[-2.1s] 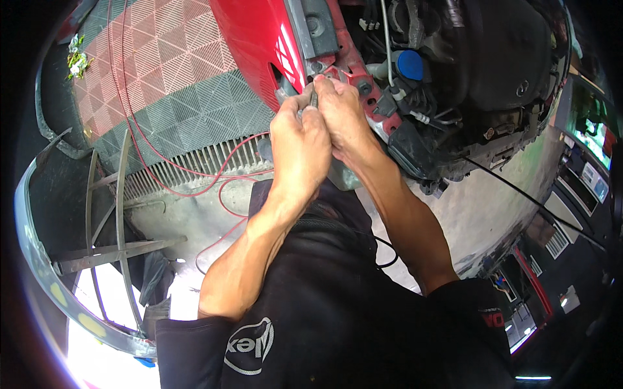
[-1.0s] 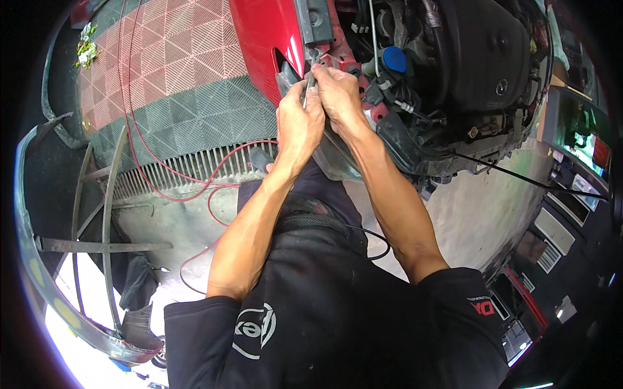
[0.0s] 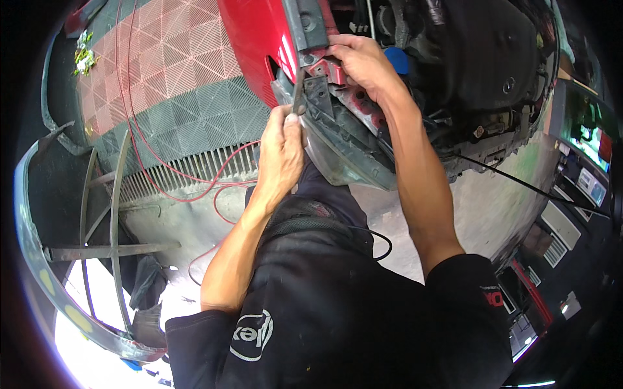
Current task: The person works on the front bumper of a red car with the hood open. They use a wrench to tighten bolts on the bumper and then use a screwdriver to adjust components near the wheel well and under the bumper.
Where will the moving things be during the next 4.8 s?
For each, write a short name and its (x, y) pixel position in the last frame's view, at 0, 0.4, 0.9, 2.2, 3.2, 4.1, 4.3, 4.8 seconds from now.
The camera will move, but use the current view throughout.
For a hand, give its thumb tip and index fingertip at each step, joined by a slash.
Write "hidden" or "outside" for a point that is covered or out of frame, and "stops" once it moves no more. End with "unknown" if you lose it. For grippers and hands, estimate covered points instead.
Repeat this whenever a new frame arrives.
metal forked clip pry tool: (297, 94) (289, 103) (318, 73) (313, 79) (314, 77) (316, 83) stops
left hand: (293, 117)/(302, 115) (298, 119)/(300, 112) (301, 88)/(301, 57) (305, 75)/(300, 62) (308, 77)/(297, 60) (308, 73)/(298, 60) stops
right hand: (336, 46)/(327, 41) (327, 50)/(316, 40) (327, 50)/(315, 43) (327, 47)/(317, 45) (325, 48)/(318, 46) (326, 40)/(318, 36) (351, 18)/(346, 14) (342, 16)/(328, 23)

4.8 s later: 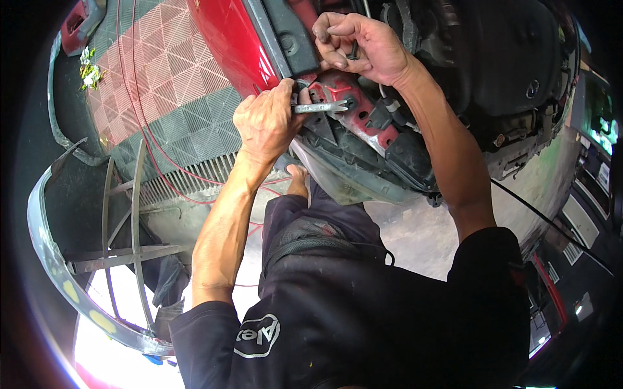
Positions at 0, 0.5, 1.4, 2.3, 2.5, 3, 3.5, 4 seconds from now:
metal forked clip pry tool: (316, 108) (316, 111) (315, 109) (332, 106) (328, 116) (263, 161) (284, 185) (277, 146)
small black plastic clip: (353, 51) (342, 55) (323, 63) hidden hidden hidden hidden hidden
left hand: (306, 94)/(294, 87) (300, 111)/(292, 82) (304, 97)/(291, 86) (317, 101)/(300, 94) (320, 115)/(303, 107) (291, 143)/(282, 138) (296, 173)/(289, 167) (293, 138)/(286, 133)
right hand: (331, 30)/(316, 40) (291, 64)/(303, 78) (290, 47)/(302, 64) (323, 53)/(307, 59) (345, 56)/(329, 58) (307, 135)/(297, 135) (304, 156)/(300, 152) (303, 89)/(306, 74)

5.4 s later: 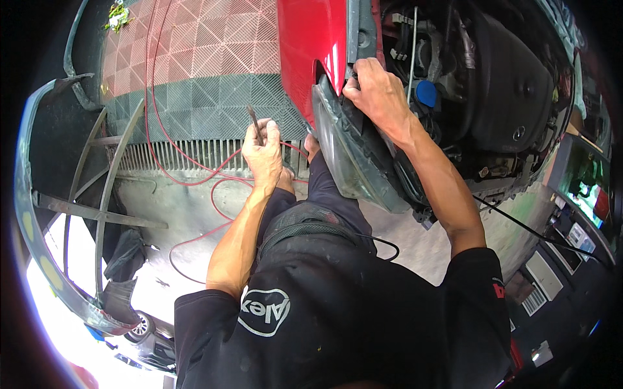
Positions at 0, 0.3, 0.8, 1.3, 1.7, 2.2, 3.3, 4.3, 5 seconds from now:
metal forked clip pry tool: (256, 127) (253, 131) (256, 129) (326, 151) (309, 172) (243, 113) (285, 108) stops
car headlight assembly: (352, 151) (352, 151) (352, 151) (352, 151) (352, 151) (345, 153) (356, 160) (362, 162) (371, 175)
left hand: (272, 123)/(270, 120) (269, 127)/(268, 126) (270, 127)/(269, 126) (328, 157)/(323, 143) (321, 170)/(322, 153) (248, 120)/(233, 118) (354, 152)/(307, 123) (345, 115)/(305, 93) (332, 104)/(313, 94)
right hand: (355, 80)/(362, 73) (355, 81)/(359, 71) (355, 79)/(359, 75) (337, 125)/(325, 131) (369, 134)/(364, 162) (385, 192)/(378, 205) (417, 206)/(408, 207) (416, 209)/(407, 206) (401, 203)/(393, 202)

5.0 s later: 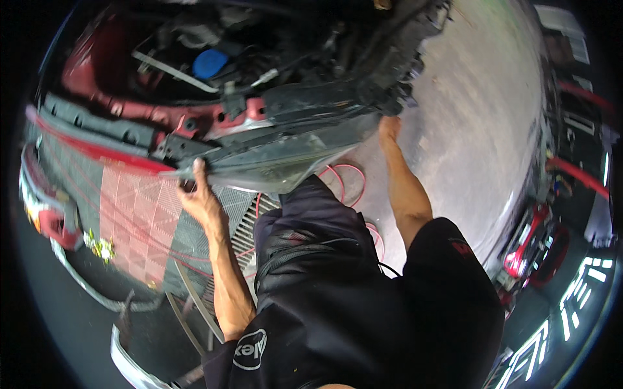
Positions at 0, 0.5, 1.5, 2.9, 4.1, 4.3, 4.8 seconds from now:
car headlight assembly: (287, 156) (314, 149) (298, 151) (248, 159) (346, 135) (342, 136) (336, 136)
left hand: (199, 163)/(193, 168) (198, 158)/(190, 166) (208, 172)/(189, 169) (292, 169)/(264, 174) (330, 148)/(306, 137) (333, 149)/(301, 141) (331, 150)/(301, 142)
right hand: (388, 111)/(384, 116) (387, 107)/(383, 117) (365, 114)/(367, 116) (395, 104)/(388, 111) (381, 107)/(372, 109) (380, 111)/(375, 111) (378, 112)/(373, 106)

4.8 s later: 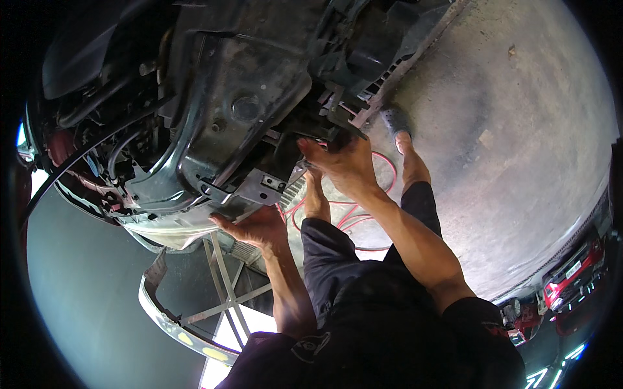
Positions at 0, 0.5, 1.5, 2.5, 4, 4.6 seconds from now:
car headlight assembly: (204, 212) (206, 208) (225, 204) (224, 202) (164, 179) (174, 181)
left hand: (214, 219)/(214, 185) (216, 218)/(216, 186) (217, 215)/(209, 178) (221, 205)/(217, 174) (215, 201)/(227, 182) (207, 225)/(234, 189)
right hand: (300, 146)/(308, 126) (302, 145)/(310, 130) (314, 119)/(297, 102) (302, 123)/(299, 105) (152, 243)/(148, 241) (145, 223)/(144, 220)

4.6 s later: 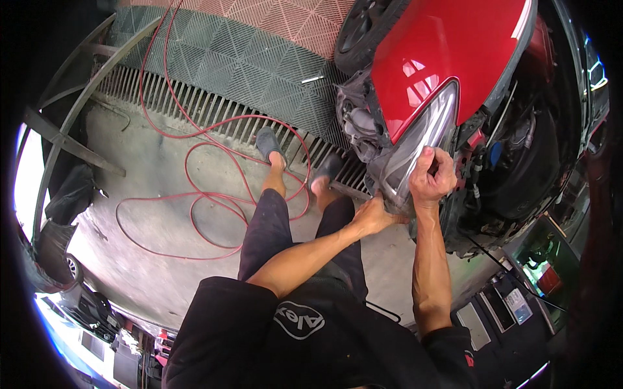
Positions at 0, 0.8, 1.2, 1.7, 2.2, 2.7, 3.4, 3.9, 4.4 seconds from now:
car headlight assembly: (414, 156) (446, 129) stops
small black plastic clip: hidden (448, 162) (448, 166) (446, 161) (448, 154) (446, 152) (444, 148) (458, 149) (468, 123)
left hand: (407, 222)/(379, 191) (413, 168)/(408, 153) (439, 177)/(448, 161) (436, 181)/(446, 168) (443, 167)/(448, 160) (439, 164)/(439, 151) (442, 152)/(440, 140) (454, 161)/(450, 148) (469, 133)/(464, 120)
right hand: (428, 147)/(430, 150) (488, 160)/(456, 146) (485, 164)/(451, 144) (454, 159)/(445, 144) (453, 156)/(452, 143) (446, 157)/(436, 138) (449, 158)/(444, 146) (460, 158)/(458, 147) (473, 137)/(468, 126)

